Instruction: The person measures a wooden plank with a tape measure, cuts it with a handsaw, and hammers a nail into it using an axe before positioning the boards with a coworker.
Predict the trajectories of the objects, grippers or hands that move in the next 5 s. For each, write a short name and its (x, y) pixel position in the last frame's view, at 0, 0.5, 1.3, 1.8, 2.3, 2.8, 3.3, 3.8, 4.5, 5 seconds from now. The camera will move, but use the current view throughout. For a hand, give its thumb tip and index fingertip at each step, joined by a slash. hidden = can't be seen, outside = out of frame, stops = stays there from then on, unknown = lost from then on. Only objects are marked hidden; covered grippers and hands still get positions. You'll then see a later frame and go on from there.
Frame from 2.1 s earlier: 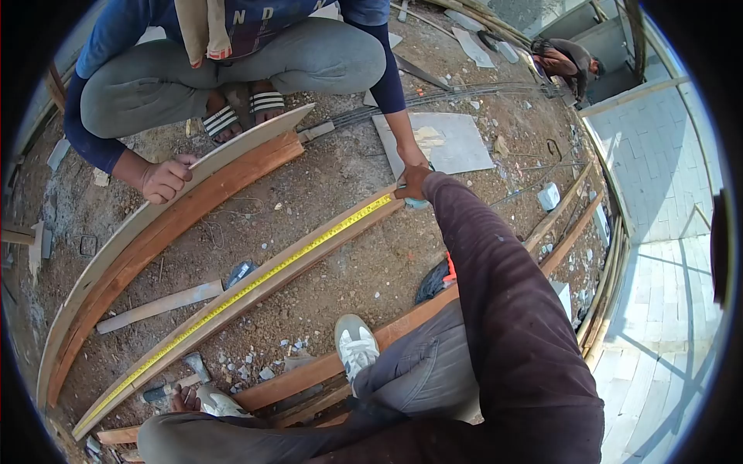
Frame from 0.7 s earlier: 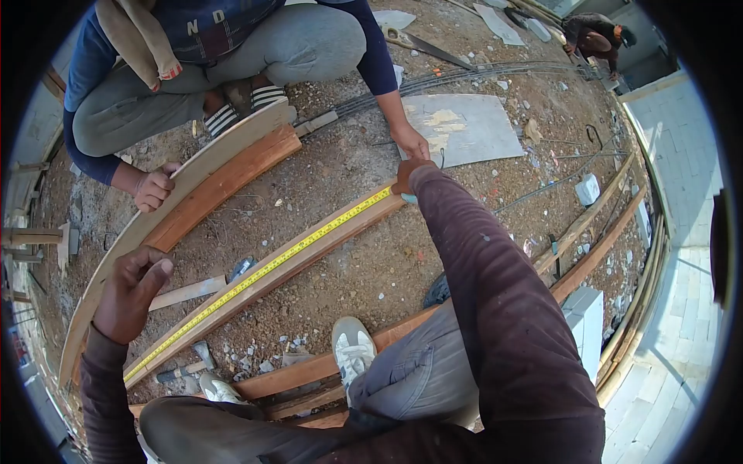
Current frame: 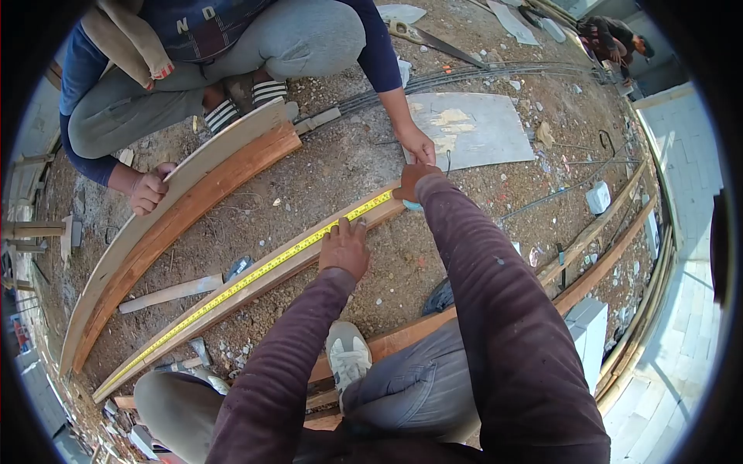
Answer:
light blue tape measure with yellow blade: (411, 203) (412, 200) (403, 190) (390, 196) (402, 192) (404, 188) (407, 191) (399, 193) (399, 190) (403, 188)
left hand: (366, 247)/(358, 220) (364, 249)/(357, 228) (330, 281)/(315, 239) (329, 282)/(317, 240) (327, 280)/(317, 240) (335, 278)/(322, 243) (344, 277)/(332, 232) (342, 275)/(332, 231) (343, 276)/(331, 232) (346, 269)/(332, 232)
right hand: (399, 192)/(412, 184) (398, 192)/(414, 182) (401, 195)/(413, 161) (387, 209)/(394, 174) (409, 187)/(411, 181) (405, 194)/(416, 173) (402, 204)/(416, 173) (400, 203)/(401, 184) (398, 202)/(401, 184) (401, 195)/(407, 179)

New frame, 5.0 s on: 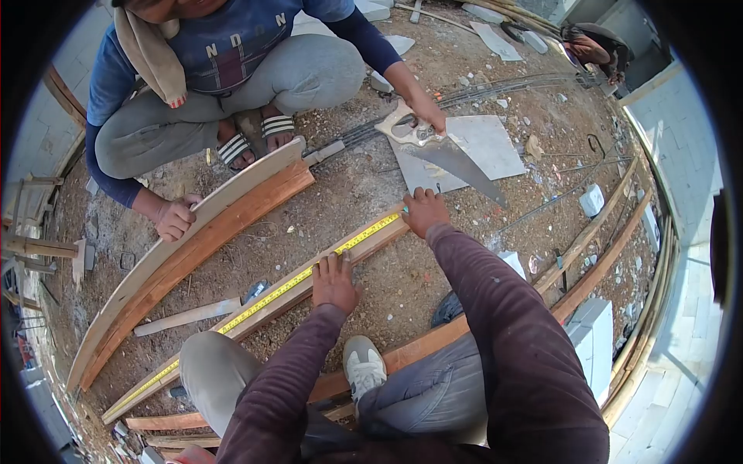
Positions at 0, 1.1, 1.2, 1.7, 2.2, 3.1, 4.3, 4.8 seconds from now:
light blue tape measure with yellow blade: (405, 210) (403, 212) (402, 212) (402, 211) (402, 213) (372, 212) (415, 321) (416, 321)
handsaw with pale wooden handle: (445, 155) (445, 155) (445, 155) (445, 155) (445, 155) (445, 155) (445, 155) (455, 212)
left hand: (359, 285)/(344, 252) (368, 241)/(343, 235) (367, 241)/(343, 235) (368, 241)/(343, 235) (369, 240)/(337, 227) (354, 233)/(321, 211) (369, 242)/(340, 233) (370, 243)/(341, 233)
right hand: (404, 216)/(408, 202) (404, 216)/(407, 202) (404, 216)/(408, 201) (404, 215)/(407, 201) (405, 216)/(409, 203) (361, 227)/(367, 211) (406, 271)/(404, 276) (478, 230)/(468, 228)

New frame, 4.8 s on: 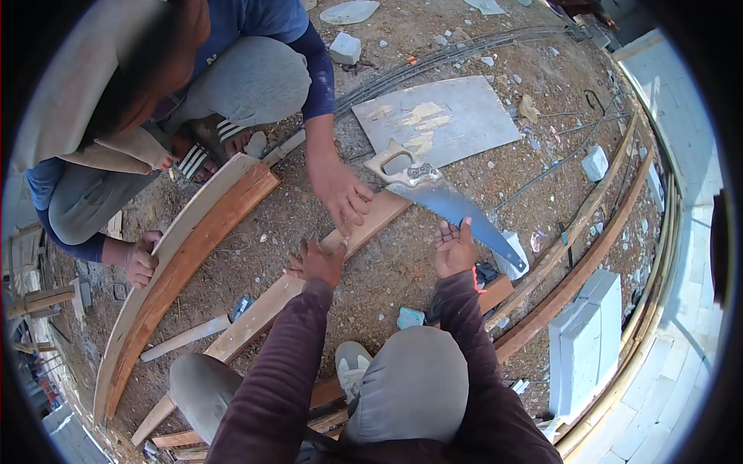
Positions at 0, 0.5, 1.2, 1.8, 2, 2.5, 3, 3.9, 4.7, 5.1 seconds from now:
handsaw with pale wooden handle: (441, 200) (530, 291) (498, 298) (502, 320) (470, 293) (384, 272) (378, 265) (373, 258) (371, 262) (368, 256)
left hand: (346, 246)/(314, 237) (346, 245)/(314, 236) (346, 245)/(318, 237) (345, 245)/(317, 236) (346, 244)/(319, 235) (346, 245)/(318, 237) (345, 246)/(317, 237) (323, 278)/(304, 251) stops
right hand: (469, 220)/(457, 218) (533, 292)/(544, 309) (459, 369)/(468, 364) (476, 375)/(483, 373) (476, 379)/(476, 378) (415, 335)/(419, 340) (409, 323)/(422, 331) (397, 328)/(403, 321) (398, 320)/(410, 326) (394, 310)/(405, 314)

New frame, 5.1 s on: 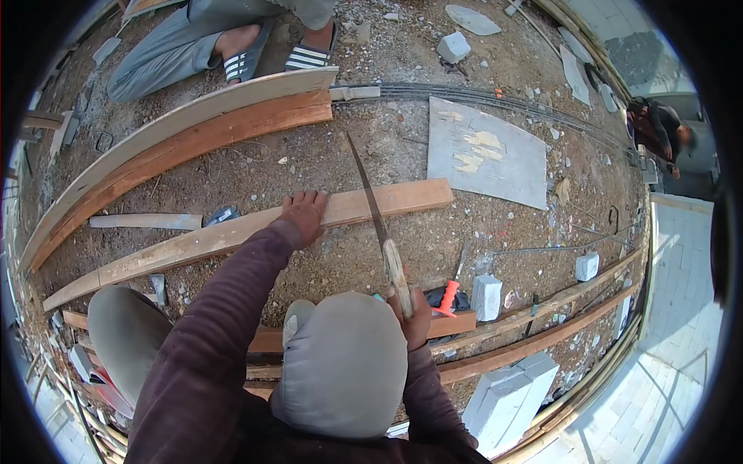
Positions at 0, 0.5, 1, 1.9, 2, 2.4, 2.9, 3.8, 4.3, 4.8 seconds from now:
handsaw with pale wooden handle: (382, 232) (391, 274) (396, 298) (398, 289) (375, 216) (380, 230) (378, 208) (460, 213) stops
long light brown wooden plank: (238, 232) (238, 232) (238, 232) (238, 232) (238, 232) (238, 232) (238, 232) (226, 237) (220, 239) (273, 223)
right hand: (389, 294)/(397, 302) (401, 342)/(406, 346) (406, 369)/(408, 369) (408, 347)/(410, 346) (387, 291)/(390, 293) (389, 305)/(396, 308) (394, 279)/(401, 286) unknown

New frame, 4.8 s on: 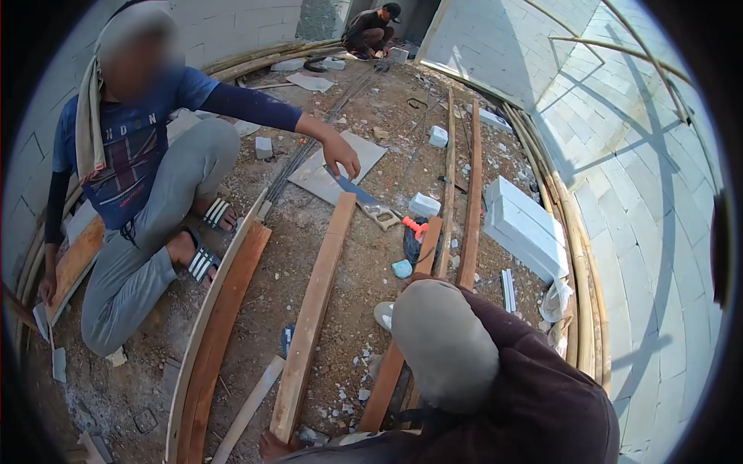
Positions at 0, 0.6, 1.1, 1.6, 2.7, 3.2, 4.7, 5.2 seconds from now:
handsaw with pale wooden handle: (368, 202) (368, 202) (368, 202) (368, 202) (366, 193) (373, 182) (410, 158) (402, 168)
long light brown wooden plank: (310, 316) (305, 312) (307, 317) (296, 317) (315, 278) (319, 268) (315, 279) (314, 280)
small white concrete block: (425, 205) (425, 205) (421, 205) (418, 199) (349, 237) stops
left hand: (295, 437)/(270, 435) (263, 440)/(240, 429) (332, 312)/(295, 297) (323, 306)/(297, 296) (338, 217)/(322, 226) (338, 216)/(322, 226) (336, 219)/(323, 226) (337, 199)/(329, 212)
right hand: (400, 302)/(406, 302) (410, 262)/(414, 257) (431, 212)/(435, 198) (423, 210)/(429, 197) (382, 225)/(380, 217) (402, 201)/(404, 197) (437, 174)/(440, 176) (436, 180)/(443, 182)

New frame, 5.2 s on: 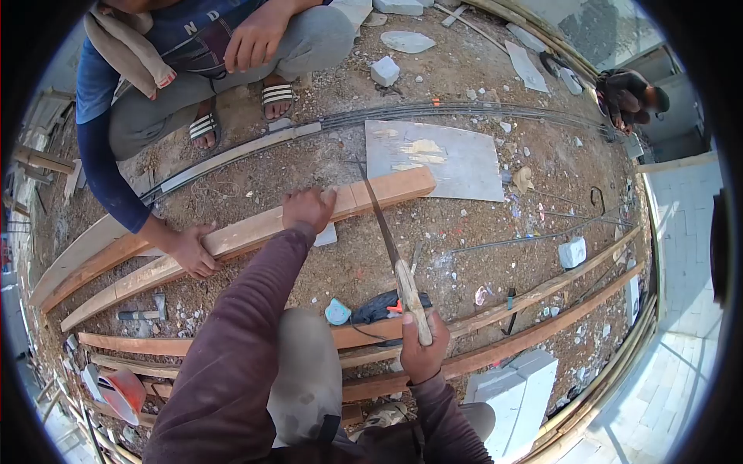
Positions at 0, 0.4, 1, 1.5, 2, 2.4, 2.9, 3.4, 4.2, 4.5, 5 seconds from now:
handsaw with pale wooden handle: (392, 252) (372, 226) (355, 191) (360, 206) (371, 235) (358, 205) (376, 254) (382, 283) (369, 239) (351, 186) (353, 188)
right hand: (407, 317)/(414, 330) (386, 278)/(394, 291) (364, 241)/(371, 252) (372, 253)/(381, 263) (384, 283)/(389, 289) (371, 253)/(378, 262) (386, 301)/(391, 309) (393, 330)/(395, 330) (379, 285)/(384, 293) (364, 239)/(369, 249) (362, 246)/(370, 246)

